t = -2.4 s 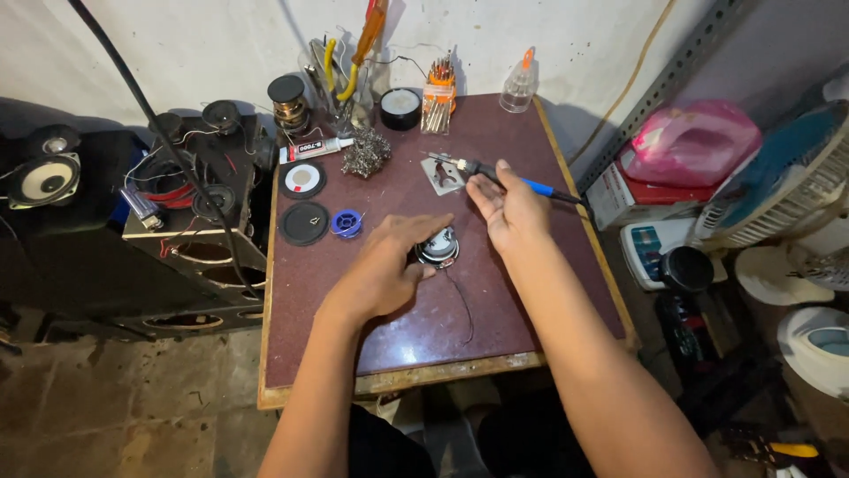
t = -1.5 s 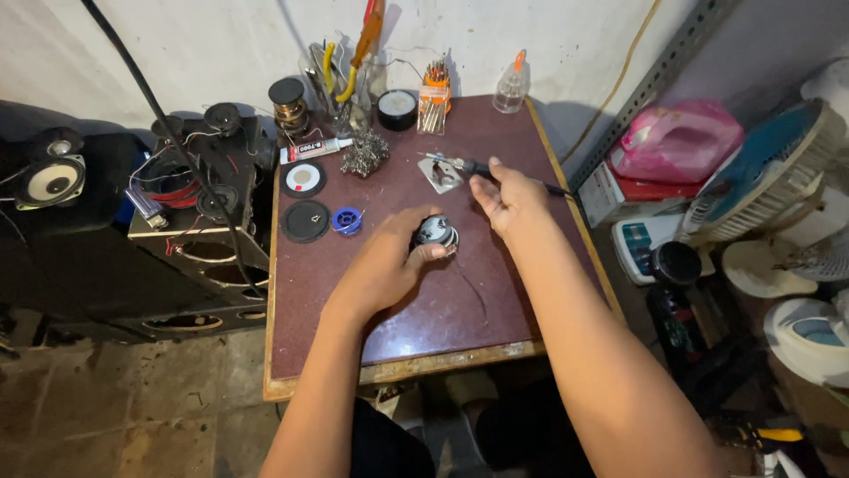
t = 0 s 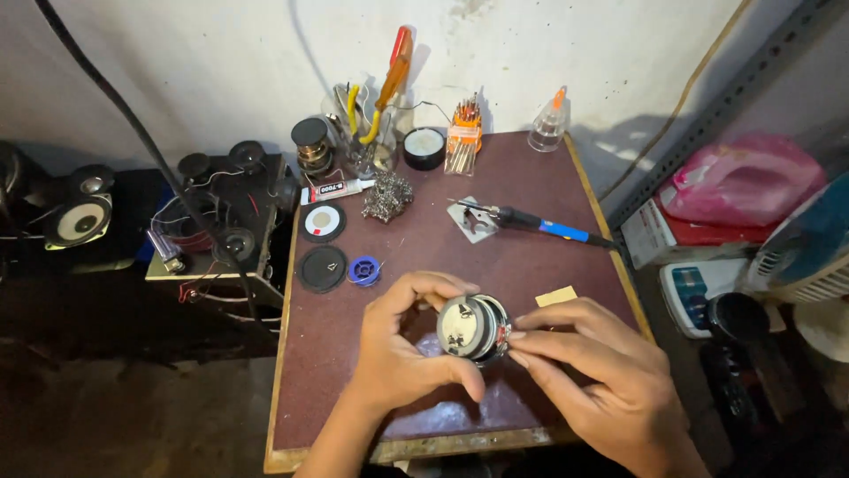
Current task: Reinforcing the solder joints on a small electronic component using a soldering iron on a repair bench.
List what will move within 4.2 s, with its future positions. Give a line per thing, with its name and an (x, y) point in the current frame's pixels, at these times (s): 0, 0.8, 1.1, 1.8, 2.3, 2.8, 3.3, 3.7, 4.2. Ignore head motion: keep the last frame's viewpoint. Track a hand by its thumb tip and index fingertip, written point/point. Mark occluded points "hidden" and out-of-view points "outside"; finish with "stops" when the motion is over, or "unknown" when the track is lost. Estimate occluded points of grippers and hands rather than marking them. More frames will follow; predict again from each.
left hand: (484, 387)/(458, 297) (485, 380)/(467, 299) (488, 378)/(468, 298) (479, 377)/(477, 297) (478, 375)/(481, 296) (479, 377)/(477, 299) (480, 378)/(471, 299) (482, 380)/(473, 301) (482, 367)/(475, 299)
right hand: (516, 351)/(511, 340) (513, 359)/(513, 348) (508, 362)/(511, 349) (521, 358)/(523, 350) (514, 368)/(514, 358) (510, 370)/(509, 353) (526, 356)/(520, 351) (549, 336)/(536, 336) (546, 337)/(533, 309)

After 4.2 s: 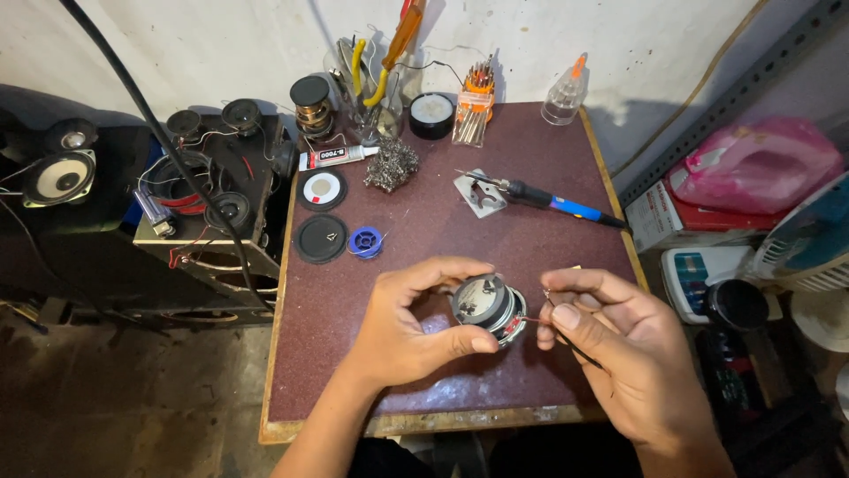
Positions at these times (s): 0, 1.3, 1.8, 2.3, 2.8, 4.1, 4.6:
blue and black soldering iron: (541, 198) (541, 198) (541, 198) (541, 198) (541, 198) (551, 195) (572, 280)
small round speaker with wire leads: (488, 309) (486, 308) (485, 309) (484, 307) (463, 299) (468, 300) (463, 294)
left hand: (495, 345)/(488, 274) (491, 339)/(488, 275) (490, 338)/(488, 276) (487, 332)/(486, 272) (463, 311)/(471, 270) (493, 299)/(493, 295) (490, 295)/(492, 292)
right hand: (560, 316)/(546, 287) (566, 307)/(556, 290) (566, 303)/(545, 276) (567, 306)/(554, 290) (533, 307)/(523, 296) (536, 203)/(542, 183) (566, 287)/(568, 258)

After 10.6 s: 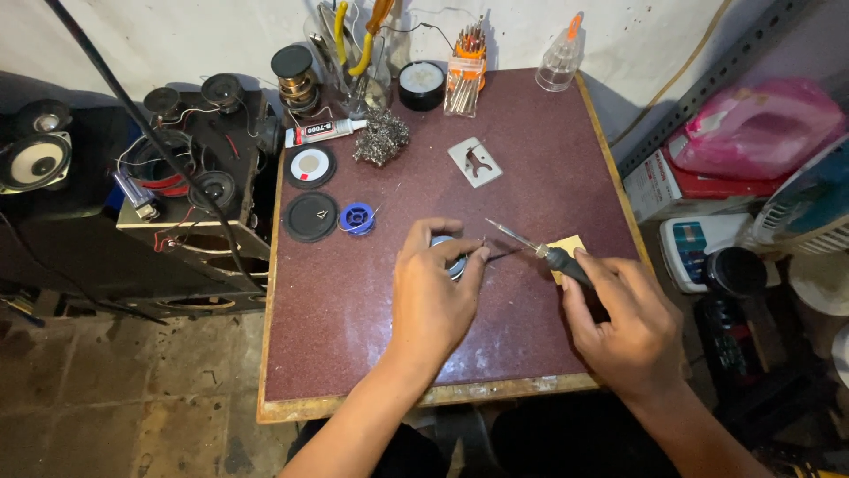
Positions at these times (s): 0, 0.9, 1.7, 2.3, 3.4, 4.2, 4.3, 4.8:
blue and black soldering iron: (573, 270) (577, 266) (584, 263) (606, 245) (611, 246) (598, 245) (594, 244) (560, 248)
left hand: (482, 252)/(485, 246) (488, 256)/(488, 244) (462, 268)/(450, 230) (460, 270)/(458, 212) (479, 274)/(477, 269) (424, 250)/(448, 244) (414, 231)/(434, 215) (576, 264)/(562, 279)
right hand: (571, 274)/(578, 253) (577, 272)/(584, 249) (579, 271)/(589, 246) (603, 254)/(619, 232) (603, 252)/(619, 231) (597, 250)/(611, 230) (594, 249)/(607, 229) (581, 253)/(580, 240)

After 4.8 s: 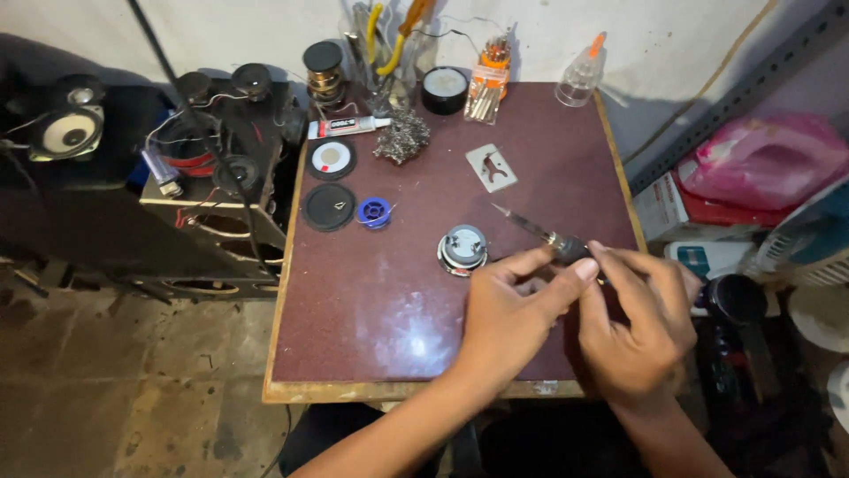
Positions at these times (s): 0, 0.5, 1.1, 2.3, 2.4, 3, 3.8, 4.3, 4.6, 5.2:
blue and black soldering iron: (576, 252) (591, 257) (647, 239) (593, 280) (595, 276) (571, 269) (570, 266) (566, 268) stops
blue spool of solder wire: (374, 212) (374, 212) (374, 212) (410, 244) (418, 243) stops
left hand: (591, 268)/(576, 282) (601, 262)/(579, 279) (410, 218)/(399, 185) (432, 280)/(434, 280) (434, 274)/(435, 276) (434, 270)/(431, 274) (433, 271)/(429, 274) (425, 268)/(423, 269) stops
right hand: (595, 259)/(596, 246) (628, 317)/(578, 284) (679, 223)/(638, 248) (563, 270)/(573, 275) (566, 261)/(575, 271) (550, 250)/(561, 269) (554, 248)/(564, 264) (549, 248)/(560, 265) stops

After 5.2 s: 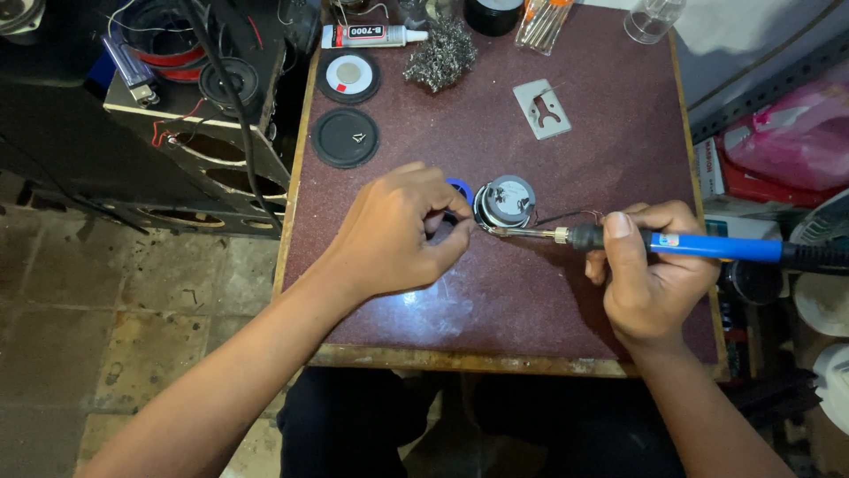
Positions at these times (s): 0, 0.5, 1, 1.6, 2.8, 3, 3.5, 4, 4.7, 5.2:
blue and black soldering iron: (634, 240) (634, 240) (634, 240) (653, 244) (636, 241) (635, 241) (634, 239) (633, 239) (649, 245) (635, 241)
right hand: (615, 215)/(624, 236) (616, 213)/(625, 234) (616, 212)/(623, 236) (639, 218)/(646, 241) (618, 212)/(625, 238) (616, 213)/(625, 238) (616, 211)/(625, 235) (614, 211)/(623, 234) (636, 216)/(643, 240) (621, 213)/(628, 237)

